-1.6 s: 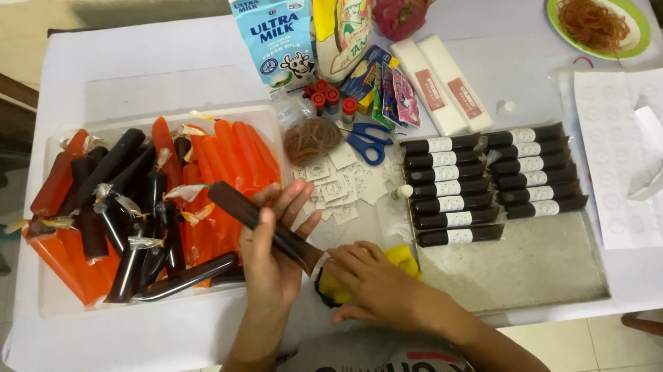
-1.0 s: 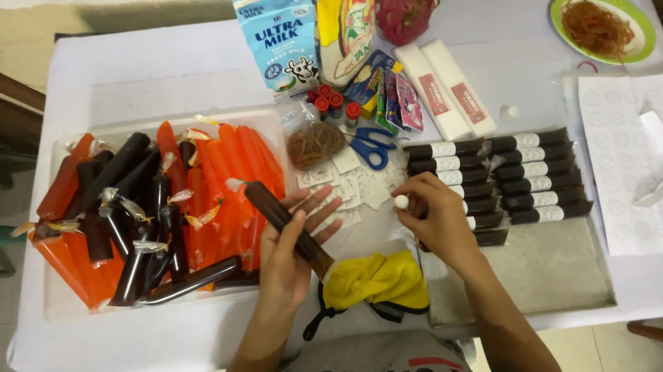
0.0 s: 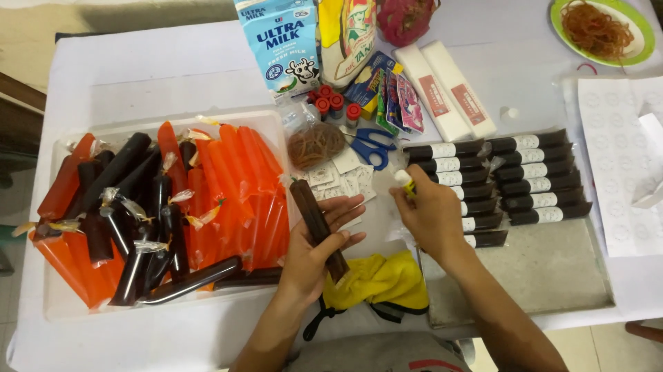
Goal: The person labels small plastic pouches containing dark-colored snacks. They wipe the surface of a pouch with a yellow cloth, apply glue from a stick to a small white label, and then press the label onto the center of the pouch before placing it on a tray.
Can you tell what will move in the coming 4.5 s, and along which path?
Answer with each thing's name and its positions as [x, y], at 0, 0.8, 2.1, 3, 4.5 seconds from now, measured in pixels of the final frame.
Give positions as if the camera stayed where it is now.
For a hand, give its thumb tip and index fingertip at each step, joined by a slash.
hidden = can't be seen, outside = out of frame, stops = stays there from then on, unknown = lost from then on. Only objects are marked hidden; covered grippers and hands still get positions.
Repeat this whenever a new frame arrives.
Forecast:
yellow and white glue stick: [406, 183] [424, 180] [440, 209] [423, 207] [396, 221]
small white paper label: hidden hidden [379, 225] [372, 211] [364, 209]
left hand: [350, 236]/[346, 200] [357, 233]/[353, 196] [364, 223]/[351, 209] [359, 217]/[359, 206] [362, 223]/[366, 200]
right hand: [391, 194]/[405, 183] [392, 191]/[417, 183] [401, 214]/[425, 210] [380, 213]/[407, 211] [384, 219]/[390, 206]

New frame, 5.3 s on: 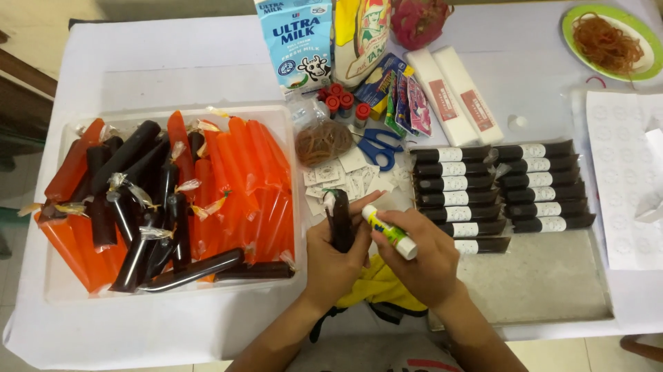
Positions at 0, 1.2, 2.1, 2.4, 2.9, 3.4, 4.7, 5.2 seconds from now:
dark brown snack pouch: [340, 220] [342, 226] [336, 223] [334, 225] [331, 224] [325, 223] [315, 217] [316, 219]
yellow and white glue stick: [390, 231] [413, 222] [394, 230] [417, 218] [398, 227] [393, 230] [390, 234] [415, 226]
left hand: [372, 224]/[377, 194] [375, 225]/[381, 201] [370, 222]/[379, 187] [372, 231]/[378, 193] [368, 228]/[373, 190] [363, 224]/[369, 187] [355, 214]/[361, 205] [355, 217]/[362, 211]
right hand: [369, 230]/[375, 218] [399, 220]/[406, 205] [379, 230]/[390, 214] [399, 213]/[410, 200] [382, 229]/[394, 212] [378, 234]/[386, 218] [375, 238]/[384, 221] [403, 226]/[412, 209]

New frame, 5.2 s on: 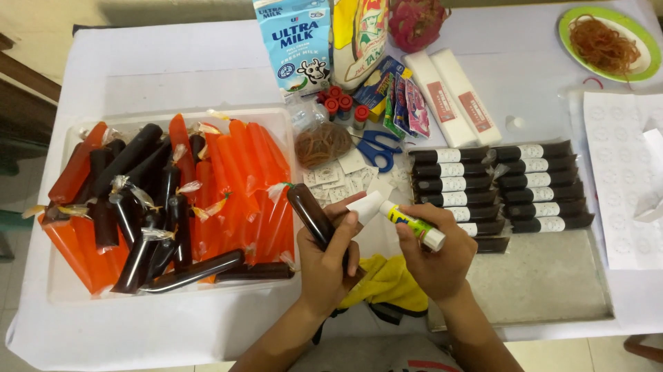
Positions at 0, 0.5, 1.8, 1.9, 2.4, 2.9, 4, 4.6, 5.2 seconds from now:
dark brown snack pouch: [315, 219] [321, 227] [319, 222] [319, 221] [322, 222] [325, 224] [338, 234] [333, 235] [323, 238]
yellow and white glue stick: [412, 225] [433, 204] [412, 219] [419, 213] [403, 229] [392, 238] [397, 232] [412, 231] [409, 235]
small white paper label: [366, 207] [365, 206] [367, 209] [369, 211] [370, 213] [372, 211] [375, 215] [377, 223] [374, 230]
left hand: [353, 216]/[360, 211] [350, 214]/[350, 211] [355, 218]/[359, 216] [356, 219]/[357, 218] [362, 222]/[371, 208] [363, 223]/[372, 206] [371, 238]/[374, 201] [376, 235]/[378, 211] [366, 232]/[365, 229]
right hand: [401, 226]/[409, 209] [434, 198]/[422, 195] [401, 221]/[404, 206] [410, 212]/[412, 200] [389, 231]/[400, 214] [376, 241]/[386, 224] [382, 234]/[393, 216] [399, 231]/[405, 214] [401, 236]/[405, 219]

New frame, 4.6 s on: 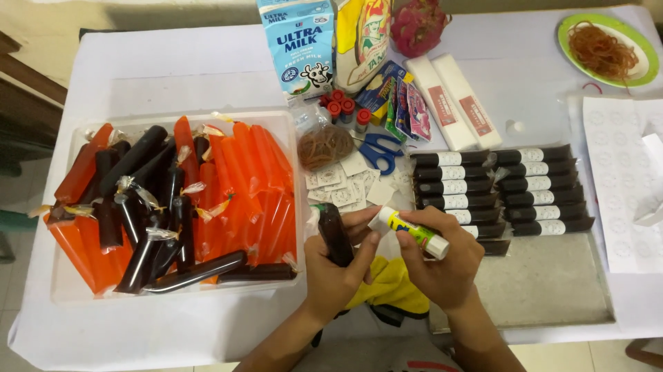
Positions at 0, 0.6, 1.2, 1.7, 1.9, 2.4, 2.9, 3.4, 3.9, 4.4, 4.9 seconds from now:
dark brown snack pouch: [336, 235] [326, 237] [318, 228] [323, 233] [319, 227] [322, 222] [326, 213] [326, 205] [325, 208] [325, 209] [330, 210]
yellow and white glue stick: [413, 231] [411, 235] [415, 233] [407, 228] [415, 224] [410, 221] [399, 217] [397, 214] [390, 215] [387, 216] [399, 207]
small white paper label: [379, 223] [377, 230] [374, 225] [377, 230] [377, 222] [376, 221] [371, 214] [371, 207] [369, 204] [368, 202] [372, 197]
left hand: [378, 235]/[381, 211] [368, 232]/[367, 228] [356, 221]/[362, 226] [365, 228]/[366, 230] [361, 222]/[366, 224] [361, 215]/[368, 215] [362, 205]/[364, 211] [361, 201]/[366, 201] [362, 206]/[367, 197] stops
right hand: [401, 231]/[407, 214] [402, 236]/[407, 219] [404, 233]/[411, 216] [393, 229]/[403, 211] [405, 226]/[411, 207] [398, 220]/[407, 206] [389, 217]/[396, 203] [388, 215]/[394, 200] [381, 217]/[387, 203] [377, 218]/[383, 203] [389, 205]/[396, 193]

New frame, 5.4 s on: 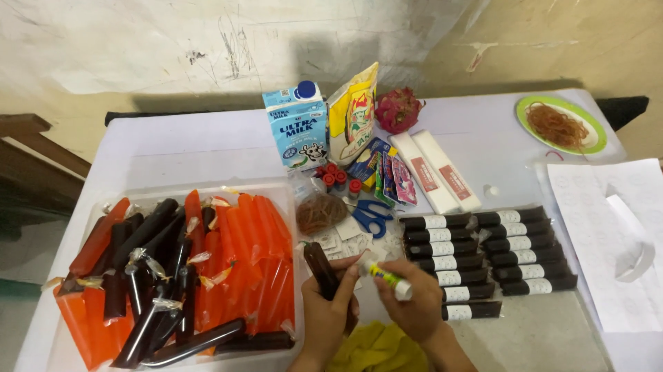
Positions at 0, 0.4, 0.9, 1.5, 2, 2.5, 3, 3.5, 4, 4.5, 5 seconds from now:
dark brown snack pouch: [323, 273] [323, 270] [326, 267] [330, 269] [327, 268] [333, 271] [338, 272] [345, 276] [340, 274] [334, 265] [341, 268]
yellow and white glue stick: [388, 279] [405, 276] [408, 271] [412, 262] [420, 273] [392, 287] [400, 274] [410, 254] [413, 240] [391, 272] [426, 237]
small white paper label: [366, 263] [369, 260] [369, 260] [372, 267] [370, 258] [373, 257] [374, 266] [372, 255] [380, 293] [392, 314] [409, 271]
left hand: [356, 267]/[362, 260] [356, 261]/[358, 262] [356, 262]/[360, 262] [363, 267]/[366, 266] [359, 260]/[363, 263] [362, 261]/[366, 265] [368, 268]/[369, 269] [373, 277]/[375, 274] [379, 288]/[376, 260] [384, 294]/[363, 258] [347, 262]/[358, 252]
right hand: [375, 280]/[382, 269] [395, 278]/[401, 262] [398, 274]/[405, 259] [404, 262]/[407, 251] [413, 270]/[416, 259] [380, 288]/[386, 275] [387, 275]/[396, 260] [398, 255]/[404, 242] [408, 261]/[402, 258] [389, 299]/[389, 305] [424, 263]/[420, 267]

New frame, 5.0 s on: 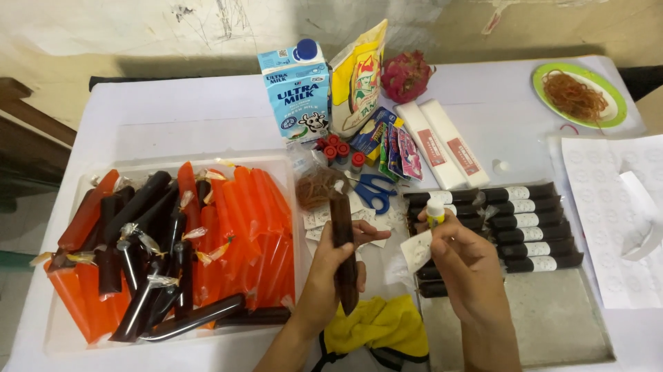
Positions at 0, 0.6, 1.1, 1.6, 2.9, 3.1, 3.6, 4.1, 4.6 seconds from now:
dark brown snack pouch: [344, 246] [367, 242] [371, 244] [373, 247] [364, 241] [363, 241] [372, 245] [379, 252] [412, 261]
yellow and white glue stick: [436, 215] [420, 224] [415, 223] [410, 223] [404, 241] [399, 238] [413, 236] [406, 235] [428, 235]
small white paper label: [416, 250] [381, 248] [377, 250] [378, 252] [376, 258] [377, 259] [378, 263] hidden hidden
left hand: [351, 240]/[362, 230] [336, 238]/[384, 209] [366, 244]/[389, 212] [368, 243]/[396, 218] [363, 252]/[374, 217] [366, 254]/[378, 229] [376, 255]/[388, 236] [385, 265]/[383, 241] [406, 283]/[384, 233]
right hand: [433, 242]/[428, 247] [397, 247]/[399, 247] [393, 245]/[393, 249] [392, 247]/[391, 254] [369, 255]/[383, 233] [368, 258]/[379, 236] [378, 266]/[386, 245] [382, 272]/[389, 245] [404, 276]/[422, 229]

